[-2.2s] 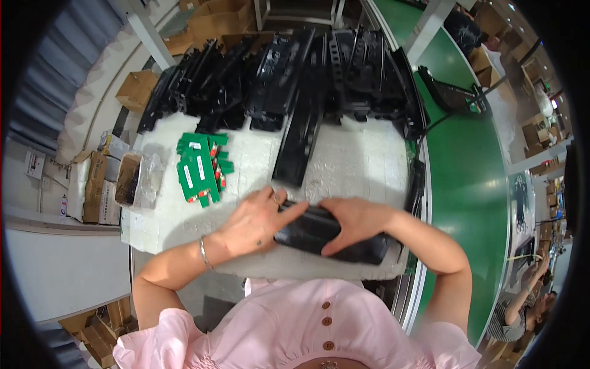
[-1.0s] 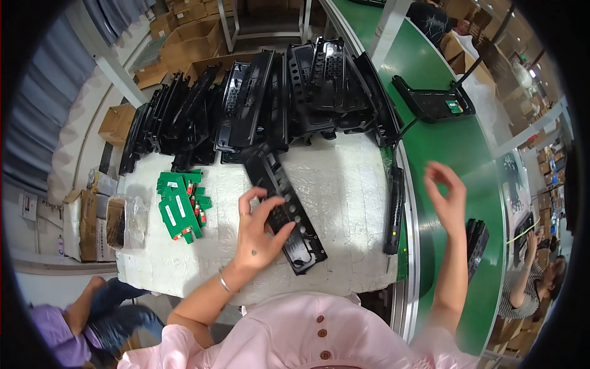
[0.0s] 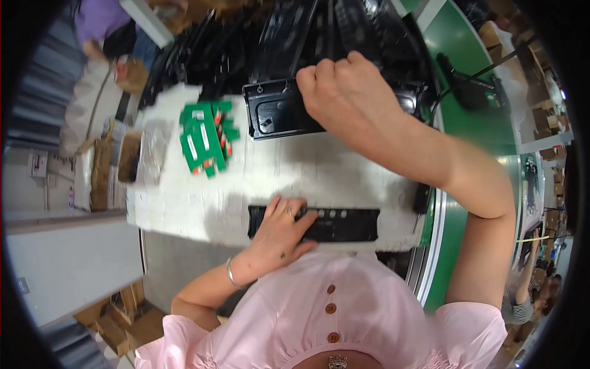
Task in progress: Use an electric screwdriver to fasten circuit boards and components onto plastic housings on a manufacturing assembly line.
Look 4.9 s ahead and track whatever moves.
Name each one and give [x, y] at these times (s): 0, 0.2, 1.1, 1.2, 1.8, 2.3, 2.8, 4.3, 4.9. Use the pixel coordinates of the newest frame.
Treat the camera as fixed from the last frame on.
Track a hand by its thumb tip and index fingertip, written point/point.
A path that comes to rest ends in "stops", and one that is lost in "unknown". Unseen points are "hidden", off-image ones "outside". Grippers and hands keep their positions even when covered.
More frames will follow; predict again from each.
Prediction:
black plastic panel housing: [332, 108] [327, 151] [325, 179] [319, 180] [325, 181] [328, 180] [321, 187] [323, 195] [323, 195]
black plastic panel housing: hidden hidden hidden hidden hidden hidden [271, 40] [301, 108] [324, 157]
gray-blue button strip: hidden hidden [319, 167] [322, 173] [321, 209] [319, 219] stops
left hand: [312, 245]/[315, 215] [313, 240]/[317, 214] [295, 169]/[295, 164] [286, 176]/[286, 172] [295, 208]/[291, 204] [305, 196]/[301, 158] [304, 49]/[281, 30] [312, 123]/[323, 117] [292, 50]/[287, 51]
right hand: [330, 94]/[329, 88] [323, 145]/[323, 144] [331, 177]/[329, 160] [340, 186]/[339, 166] [348, 215]/[344, 206] [375, 178]/[373, 165] [385, 174]/[390, 156] [357, 114]/[350, 106] [367, 130]/[365, 123]

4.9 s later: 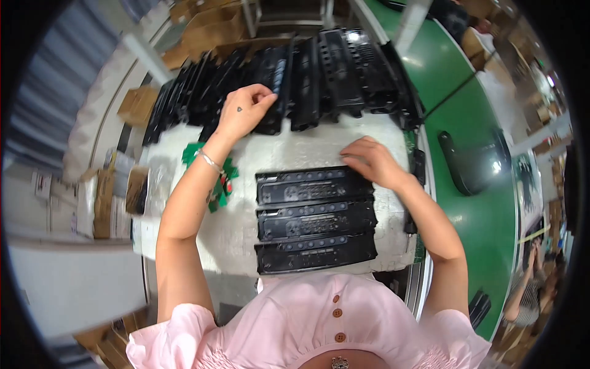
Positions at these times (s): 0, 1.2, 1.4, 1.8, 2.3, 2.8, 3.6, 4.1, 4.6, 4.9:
black plastic panel housing: [314, 185] [314, 185] [314, 185] [314, 185] [315, 199] [310, 196] stops
black plastic panel housing: [270, 85] [293, 131] [317, 153] [307, 162] [310, 165] [315, 162] stops
green circuit board: [203, 179] [203, 179] [203, 179] [203, 179] [203, 179] [203, 179] [194, 218] [199, 218] [195, 222] [196, 226]
green circuit board: [192, 189] [192, 189] [192, 189] [192, 189] [192, 189] [191, 190] [190, 229] [202, 238] [203, 240] [206, 244]
left hand: [273, 98]/[270, 98] [312, 136]/[303, 142] [245, 140]/[245, 137] [265, 154]/[265, 143] [265, 175]/[256, 154] [198, 195]/[185, 184] [191, 236]/[197, 207] [193, 223]/[208, 202] [188, 221]/[197, 202] [190, 225]/[200, 209]
right hand: [346, 162]/[343, 155] [360, 153]/[341, 121] [378, 147]/[356, 135] [359, 148]/[338, 137] [368, 164]/[367, 145] [288, 175]/[280, 161] [206, 168]/[203, 150] [208, 170]/[203, 152] [203, 172]/[197, 154] [204, 178]/[196, 161]

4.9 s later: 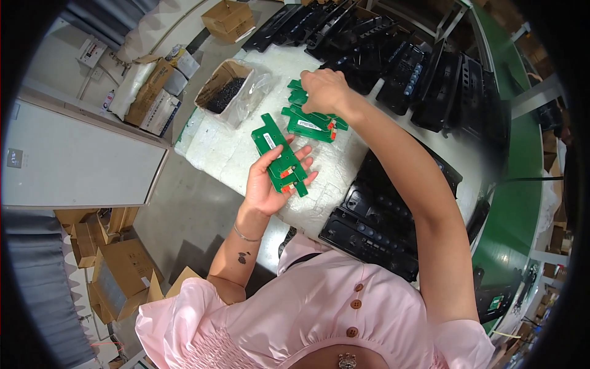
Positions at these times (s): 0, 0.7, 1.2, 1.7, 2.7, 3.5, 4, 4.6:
green circuit board: [312, 96] [392, 118] [454, 145] [429, 162] [533, 219] [417, 161] [418, 158] [419, 155]
green circuit board: hidden hidden [387, 125] [380, 121] [366, 116] [378, 123] [380, 121] [396, 128]
left hand: [277, 147]/[295, 137] [371, 94]/[382, 104] [402, 110]/[413, 121] [394, 102]/[401, 108] [382, 103]/[389, 102] [393, 106]/[399, 107] [396, 105]/[401, 106] unknown
right hand: [310, 108]/[309, 86] [359, 136]/[376, 124] [439, 173]/[449, 161] [433, 183]/[436, 165] unknown

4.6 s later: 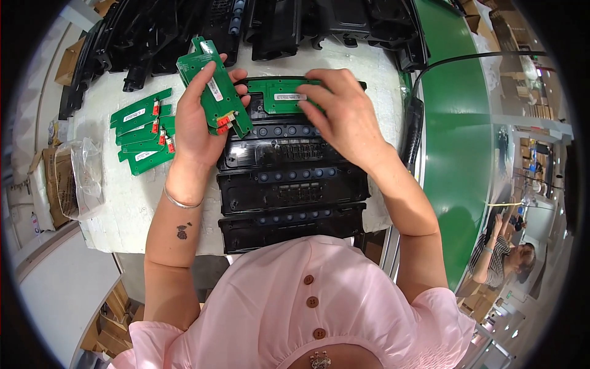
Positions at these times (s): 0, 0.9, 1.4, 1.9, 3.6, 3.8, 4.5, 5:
green circuit board: [233, 88] [267, 86] [300, 139] stops
green circuit board: hidden [246, 107] [202, 84] [204, 85] [295, 185] stops
green circuit board: hidden hidden [209, 119] [209, 120] [229, 113] [230, 110] [276, 146] [300, 225]
right hand: [310, 107]/[309, 92] [277, 119]/[289, 83] [330, 159]/[318, 135] [338, 158]/[330, 141] [329, 200]/[322, 182] [335, 197]/[329, 180] [293, 181]/[310, 151] [338, 237]/[334, 222]

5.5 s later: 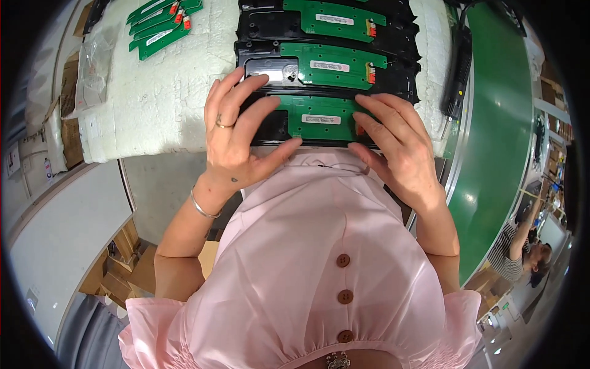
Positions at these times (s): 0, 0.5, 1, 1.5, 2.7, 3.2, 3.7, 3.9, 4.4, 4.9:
green circuit board: [321, 118] [324, 115] [334, 120] stops
left hand: [291, 134]/[277, 104] [289, 135]/[287, 116] [121, 41]/[109, 27] unknown
right hand: [367, 144]/[366, 116] [374, 139]/[369, 117] [548, 128]/[538, 122] [387, 170]/[388, 165] [499, 90]/[495, 87] [498, 92]/[495, 90] [500, 106]/[492, 114] [430, 154]/[420, 153] [488, 87]/[485, 83] [517, 120]/[510, 126]

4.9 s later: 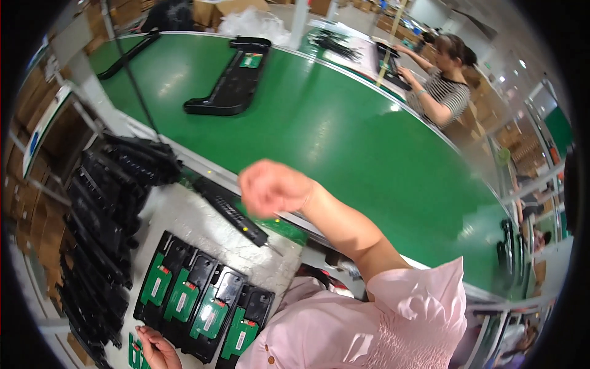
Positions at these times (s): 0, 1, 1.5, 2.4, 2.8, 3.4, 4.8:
black electric screwdriver: [230, 211] [230, 211] [224, 211] [227, 204] [202, 120] [197, 362] [101, 267]
small black screws: [141, 330] hidden hidden hidden hidden [203, 339] hidden
left hand: [136, 337]/[137, 329] [140, 329]/[140, 325] [142, 334]/[144, 332] [159, 332]/[164, 332] [163, 327]/[168, 324] [180, 325]/[187, 319] [171, 316]/[177, 308]
right hand: [255, 192]/[261, 202] [247, 220]/[255, 223] [223, 224]/[233, 210] [216, 223]/[210, 205] [157, 146]/[158, 117] outside/[189, 364] [94, 267]/[88, 255]

